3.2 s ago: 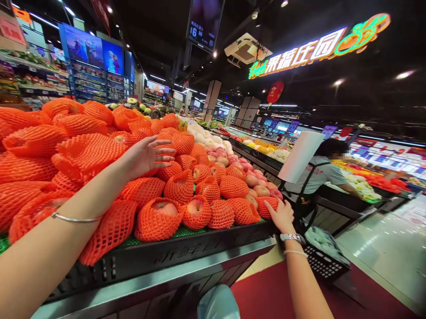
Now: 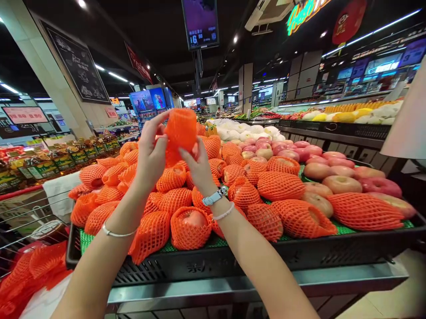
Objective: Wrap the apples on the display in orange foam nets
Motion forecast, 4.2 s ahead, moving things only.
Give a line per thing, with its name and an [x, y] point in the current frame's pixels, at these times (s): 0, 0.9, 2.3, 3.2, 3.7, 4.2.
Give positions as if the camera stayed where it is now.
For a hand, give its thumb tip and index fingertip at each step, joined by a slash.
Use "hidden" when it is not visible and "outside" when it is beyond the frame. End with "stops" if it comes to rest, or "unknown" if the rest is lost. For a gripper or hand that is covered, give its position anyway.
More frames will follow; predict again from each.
orange foam net: [180, 133] [191, 151] [183, 157] [171, 150] [171, 152] [174, 155]
right hand: [178, 149]/[184, 130] [201, 152]/[217, 129] [185, 165]/[177, 149] [168, 170]/[178, 142] [192, 163]/[193, 143] unknown

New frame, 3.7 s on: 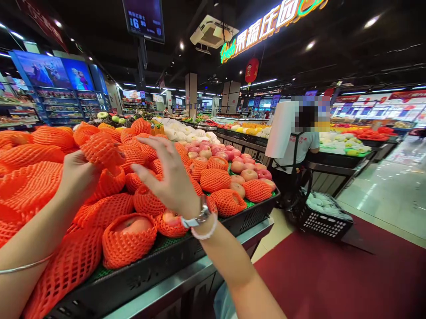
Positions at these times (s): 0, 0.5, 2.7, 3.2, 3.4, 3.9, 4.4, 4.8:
orange foam net: [102, 151] [107, 155] [126, 158] [133, 158] [136, 159] [136, 162] [140, 153] [137, 151]
red apple: hidden hidden [128, 160] [136, 158] [138, 160] [139, 164] [141, 157] [138, 156]
left hand: [120, 156]/[114, 150] [123, 160]/[114, 158] [123, 168]/[117, 179] [111, 145]/[113, 159] [122, 153]/[118, 156] [112, 152]/[106, 152] [122, 162]/[126, 153] [119, 165]/[129, 155]

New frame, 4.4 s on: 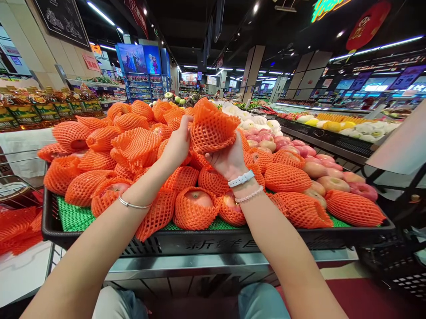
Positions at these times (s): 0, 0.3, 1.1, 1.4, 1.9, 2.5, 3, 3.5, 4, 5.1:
orange foam net: [213, 128] [210, 125] [222, 130] [231, 124] [203, 132] [207, 137] [208, 135] [207, 148] [205, 137] [213, 139]
red apple: [213, 133] [210, 131] [220, 135] [230, 128] [203, 133] [207, 138] [208, 136] [207, 148] [205, 138] [213, 140]
left hand: [194, 135]/[199, 126] [191, 137]/[201, 129] [202, 140]/[208, 120] [195, 120]/[202, 115] [184, 117]/[202, 121] [194, 124]/[213, 131] [193, 119]/[204, 125] [216, 141]/[210, 128] [206, 123]/[210, 125] [204, 123]/[213, 131]
right hand: [230, 124]/[209, 129] [231, 119]/[208, 129] [230, 130]/[218, 131] [250, 123]/[233, 120] [215, 127]/[213, 124] [223, 125]/[219, 130] [230, 119]/[223, 128] [218, 132]/[217, 137] [220, 126]/[218, 129] [236, 122]/[229, 134]

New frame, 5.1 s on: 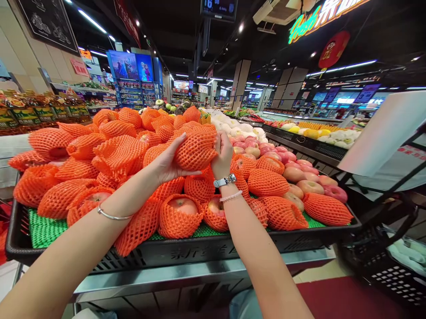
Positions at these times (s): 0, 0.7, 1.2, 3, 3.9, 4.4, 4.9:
orange foam net: [197, 148] [193, 150] [185, 143] hidden hidden [290, 172] [290, 172]
red apple: [197, 149] [193, 150] [192, 143] hidden hidden hidden [301, 174]
left hand: [188, 133]/[197, 140] [190, 137]/[199, 139] [171, 132]/[194, 136] [129, 107]/[151, 111] outside unknown
right hand: [217, 133]/[212, 143] [211, 137]/[204, 131] [182, 150]/[195, 124] [166, 151]/[170, 136] [159, 181]/[164, 178] [159, 176]/[162, 178] [163, 156]/[158, 156]

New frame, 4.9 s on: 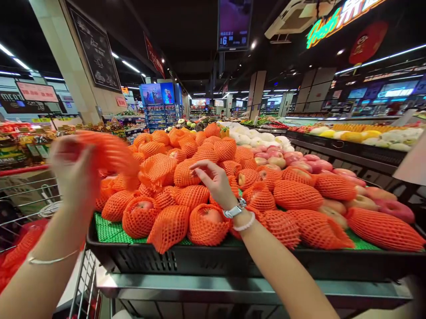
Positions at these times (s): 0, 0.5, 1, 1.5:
orange foam net: hidden [214, 145] [213, 147] [208, 164]
right hand: [196, 170]/[191, 170] [228, 156]/[227, 151] [226, 151]/[229, 144] [212, 172]/[208, 148]

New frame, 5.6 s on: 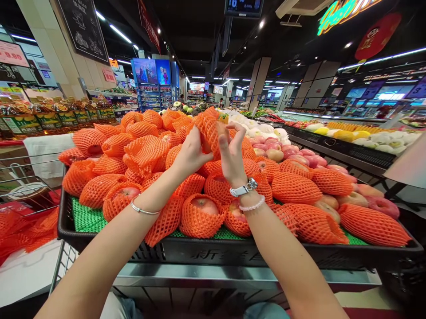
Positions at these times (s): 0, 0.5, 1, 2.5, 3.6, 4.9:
orange foam net: [210, 132] [211, 131] [199, 131] [204, 130] [219, 126] [222, 132]
red-yellow apple: [217, 136] [212, 134] [201, 134] [205, 132] [219, 128] [222, 133]
left hand: [213, 153]/[204, 138] [210, 151]/[202, 135] [201, 133]/[194, 131] [193, 127]/[195, 130] [204, 116]/[207, 118] [222, 153]/[214, 107]
right hand: [218, 135]/[221, 126] [225, 128]/[227, 138] [214, 137]/[225, 124] [220, 140]/[224, 124] [217, 135]/[227, 113] [210, 137]/[225, 118]

